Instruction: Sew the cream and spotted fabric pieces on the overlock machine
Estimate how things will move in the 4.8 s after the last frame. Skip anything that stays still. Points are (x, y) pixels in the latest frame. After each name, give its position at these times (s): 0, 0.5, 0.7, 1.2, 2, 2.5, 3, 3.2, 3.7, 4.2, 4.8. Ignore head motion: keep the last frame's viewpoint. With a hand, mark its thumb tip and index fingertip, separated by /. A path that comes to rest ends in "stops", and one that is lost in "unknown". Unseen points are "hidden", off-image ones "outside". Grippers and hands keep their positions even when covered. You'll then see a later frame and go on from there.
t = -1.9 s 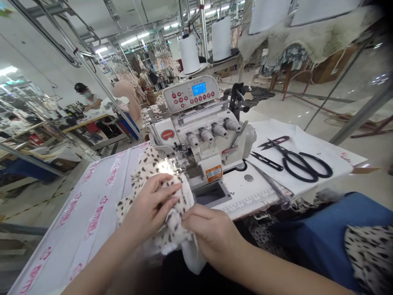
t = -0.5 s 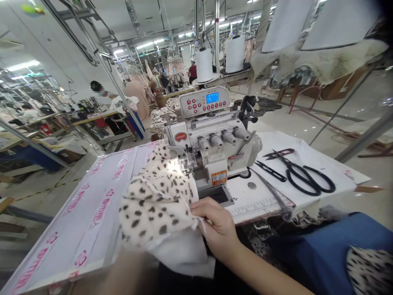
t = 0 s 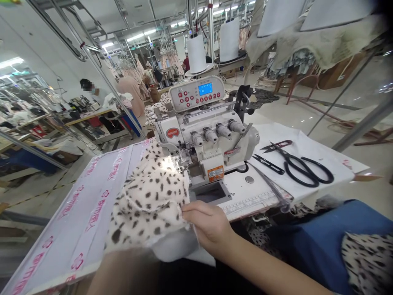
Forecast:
cream and spotted fabric piece: (154, 205) (162, 201) (168, 213) (168, 208) (166, 193) (164, 191) (164, 187) (163, 188) (161, 179) (159, 191) (171, 202)
right hand: (196, 217)/(180, 222) (195, 217)/(180, 223) (197, 215)/(183, 221) (197, 201)/(184, 205) (189, 207)/(189, 195) (169, 218)/(163, 210) (181, 216)/(176, 223) (183, 215)/(180, 225) (186, 199)/(180, 205) (168, 213)/(160, 209) (177, 226)/(175, 221)

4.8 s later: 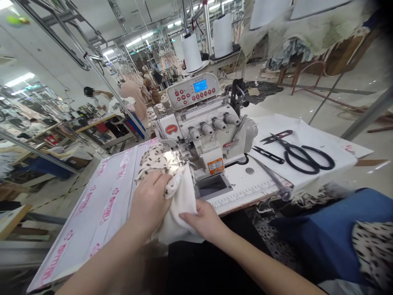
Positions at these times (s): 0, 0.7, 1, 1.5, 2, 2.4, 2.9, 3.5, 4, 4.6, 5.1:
cream and spotted fabric piece: (174, 193) (170, 178) (175, 199) (168, 187) (162, 195) (172, 219) (170, 214) (170, 210) (169, 204) (170, 204) (159, 252)
left hand: (170, 184)/(173, 177) (175, 195)/(186, 185) (176, 183)/(183, 175) (146, 202)/(150, 191) (189, 238)/(192, 239) (181, 184)/(185, 177) (179, 181)/(184, 174) (171, 172)/(171, 171) (172, 162)/(169, 160) (167, 257)/(178, 247) outside
right hand: (181, 214)/(179, 210) (192, 214)/(184, 211) (190, 202)/(187, 207) (197, 200)/(194, 189) (189, 198)/(198, 210) (187, 208)/(197, 214) (187, 199)/(197, 205) (188, 198)/(199, 202) (186, 185)/(194, 186) (205, 268)/(201, 255) outside

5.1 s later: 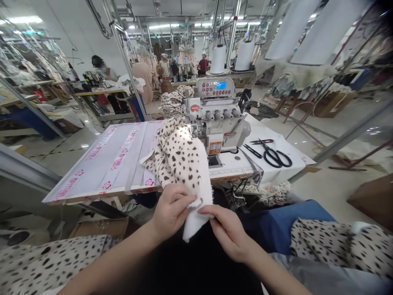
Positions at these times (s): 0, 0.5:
right hand: (213, 221)/(199, 215) (208, 209)/(197, 209)

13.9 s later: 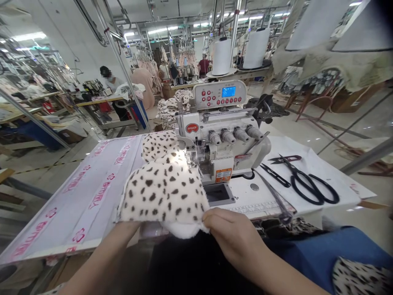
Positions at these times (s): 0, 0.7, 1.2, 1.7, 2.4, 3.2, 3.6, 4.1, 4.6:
cream and spotted fabric piece: (163, 188) (156, 164) (155, 170) (153, 164) (145, 153) (142, 226) (144, 242) (134, 238) (123, 237)
right hand: (214, 221)/(206, 235) (204, 189)/(199, 193) (204, 187)/(199, 189) (202, 183)/(194, 187) (216, 197)/(211, 190) (175, 237)/(174, 236) (156, 261)/(152, 252) (145, 268)/(141, 257) (128, 279)/(122, 273)

